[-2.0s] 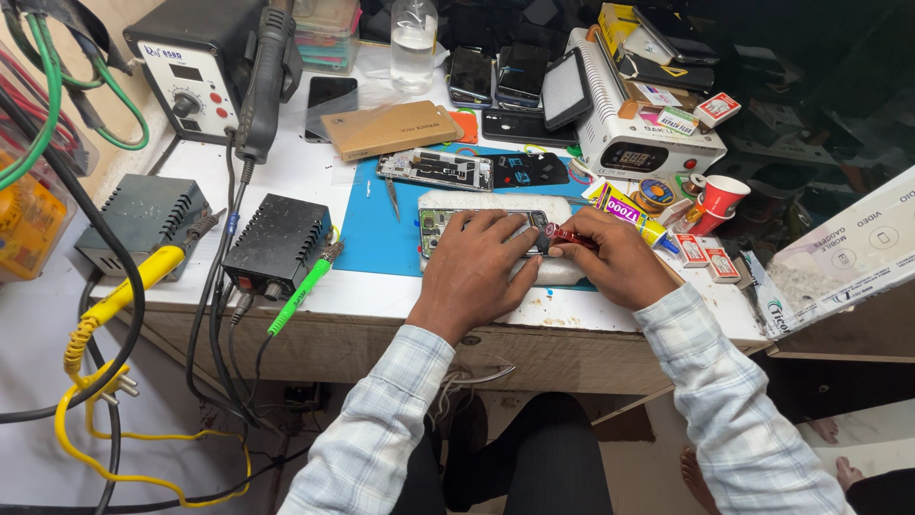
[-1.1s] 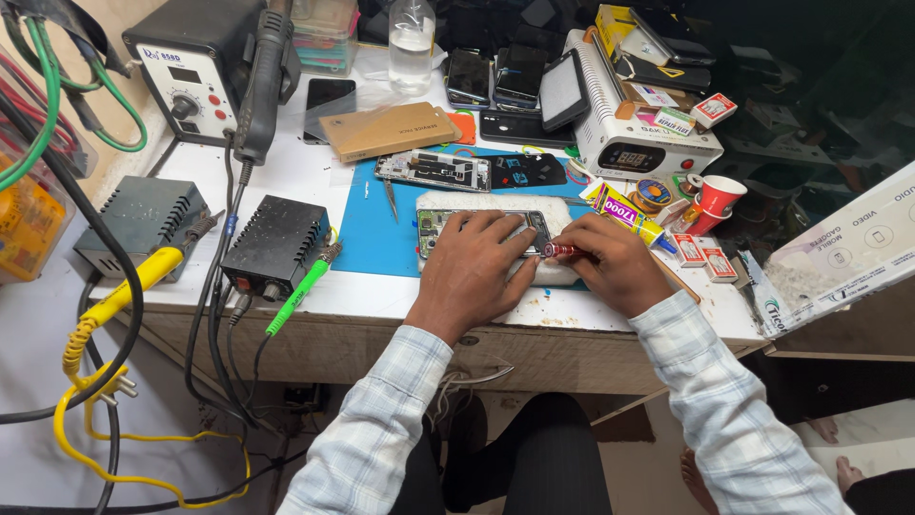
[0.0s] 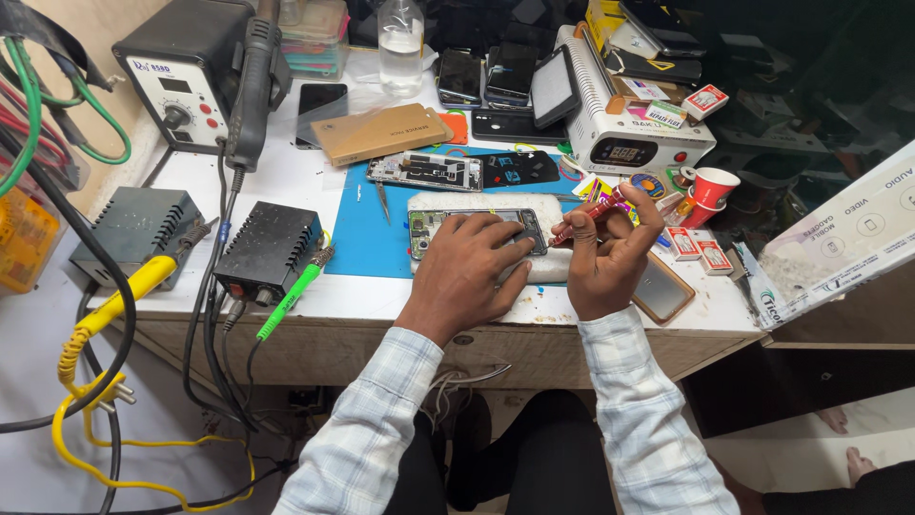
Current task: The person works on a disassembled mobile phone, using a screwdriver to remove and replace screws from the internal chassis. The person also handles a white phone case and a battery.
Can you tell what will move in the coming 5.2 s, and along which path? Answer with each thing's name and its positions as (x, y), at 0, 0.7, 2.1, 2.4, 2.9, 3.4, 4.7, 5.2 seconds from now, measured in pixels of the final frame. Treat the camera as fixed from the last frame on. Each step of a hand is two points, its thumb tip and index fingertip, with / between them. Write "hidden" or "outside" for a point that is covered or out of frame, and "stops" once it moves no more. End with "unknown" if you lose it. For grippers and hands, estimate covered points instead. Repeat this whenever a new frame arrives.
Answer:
red precision screwdriver: (589, 216) (590, 216) (554, 202) (562, 202) (555, 202) (563, 203) (739, 158) (666, 256)
right hand: (575, 215)/(622, 189) (574, 214)/(623, 187) (544, 206)/(567, 172) (564, 196)/(579, 168) (561, 200)/(573, 166) (551, 208)/(580, 168) (718, 166)/(734, 125) (645, 268)/(655, 251)

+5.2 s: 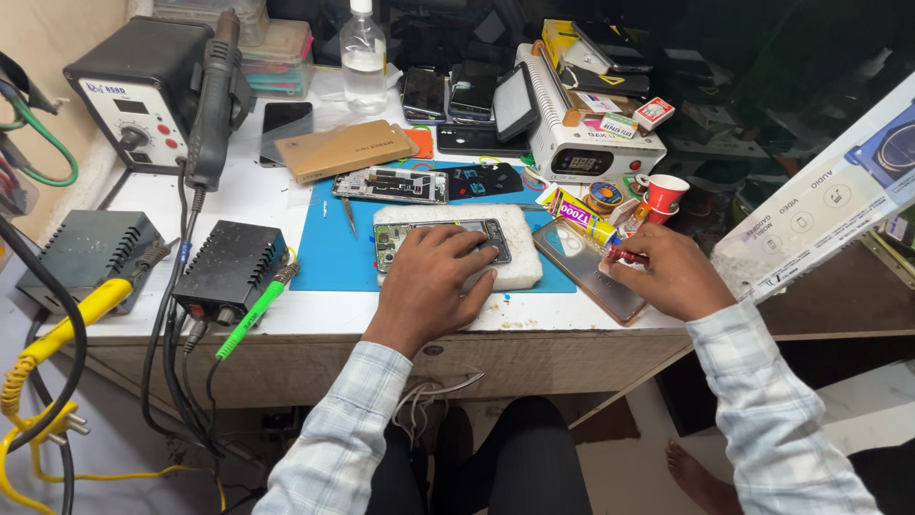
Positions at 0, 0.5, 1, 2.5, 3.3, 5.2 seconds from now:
red precision screwdriver: (626, 257) (603, 252) (583, 223) (525, 211) (523, 182) (540, 195)
right hand: (607, 270)/(617, 253) (605, 265)/(619, 258) (561, 239)/(563, 238) (503, 233)/(504, 228) (513, 193)/(503, 176) (528, 190)/(566, 170)

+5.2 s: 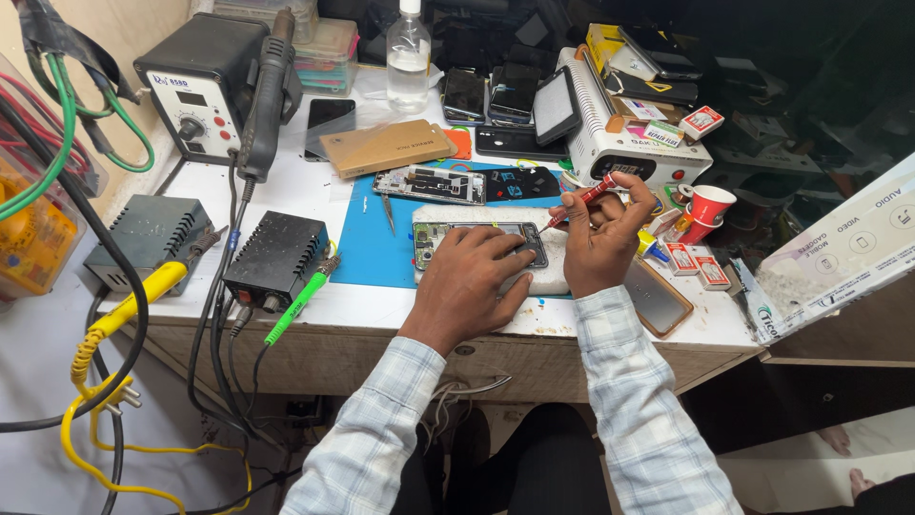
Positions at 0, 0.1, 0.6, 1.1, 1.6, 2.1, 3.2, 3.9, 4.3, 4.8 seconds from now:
red precision screwdriver: (582, 202) (582, 202) (559, 199) (558, 194) (555, 193) (554, 192) (554, 193) (550, 193) (669, 184) (679, 268)
right hand: (569, 196)/(610, 178) (569, 196)/(610, 178) (565, 187)/(583, 166) (557, 178)/(583, 158) (553, 187)/(578, 157) (557, 186)/(573, 157) (552, 189)/(575, 161) (547, 190)/(572, 160) (650, 195)/(651, 179) (664, 282)/(670, 264)

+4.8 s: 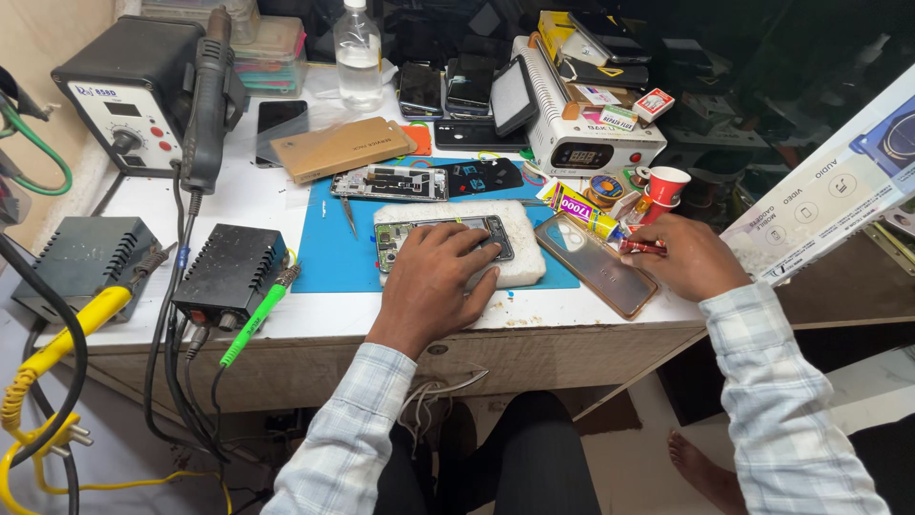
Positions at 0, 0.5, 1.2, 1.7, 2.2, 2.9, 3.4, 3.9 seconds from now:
red precision screwdriver: (640, 248) (625, 249) (615, 203) (522, 197) (520, 201) (515, 202) (511, 207) (556, 156)
right hand: (627, 262)/(632, 244) (621, 262)/(636, 250) (608, 214)/(616, 215) (506, 217)/(507, 214) (501, 216)/(503, 216) (500, 219)/(507, 210) (499, 222)/(500, 212) (538, 160)/(572, 135)

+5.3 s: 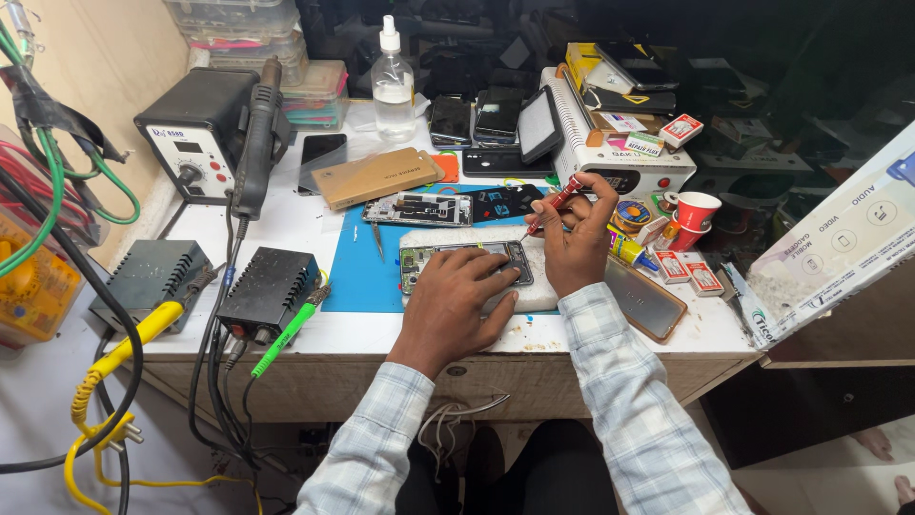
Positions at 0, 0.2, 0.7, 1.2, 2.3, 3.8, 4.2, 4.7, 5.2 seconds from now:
red precision screwdriver: (553, 206) (544, 208) (538, 203) (534, 202) (532, 204) (530, 206) (533, 205) (531, 205) (674, 150)
left hand: (511, 297)/(515, 274) (511, 296)/(515, 274) (511, 296)/(515, 272) (511, 298)/(514, 276) (538, 328)/(465, 227) (524, 307)/(509, 269) stops
right hand: (539, 203)/(576, 177) (530, 205)/(563, 176) (525, 192)/(556, 167) (518, 205)/(552, 167) (527, 206)/(549, 170) (531, 198)/(547, 168) (526, 202)/(551, 170) (524, 204)/(549, 171) (664, 175)/(672, 153)

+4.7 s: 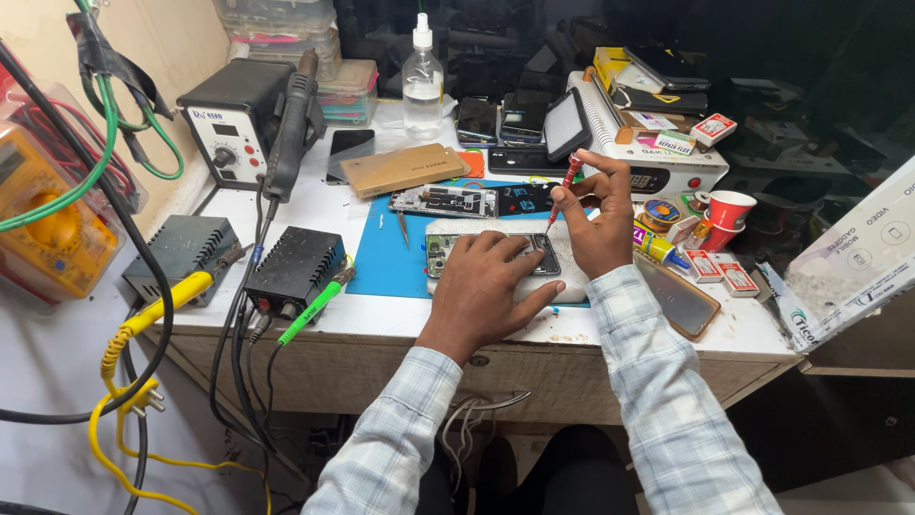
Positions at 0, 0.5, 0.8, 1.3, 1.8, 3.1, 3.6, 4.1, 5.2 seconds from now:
red precision screwdriver: (562, 192) (715, 133) (690, 268) (663, 275) (624, 207) (553, 200) (553, 217) (557, 205) (559, 231)
left hand: (559, 289)/(537, 261) (558, 287)/(542, 256) (556, 287)/(539, 257) (556, 286)/(537, 257) (557, 285)/(539, 256) (552, 285)/(534, 251) (551, 285)/(534, 251) (549, 286)/(533, 252) (544, 273)/(523, 249)
right hand: (555, 191)/(582, 158) (703, 159)/(712, 137) (678, 275)/(685, 262) (656, 289)/(674, 275) (615, 226)/(614, 238) (547, 213)/(556, 216) (541, 239)/(544, 225) (550, 225)/(551, 215) (551, 248)/(545, 236)

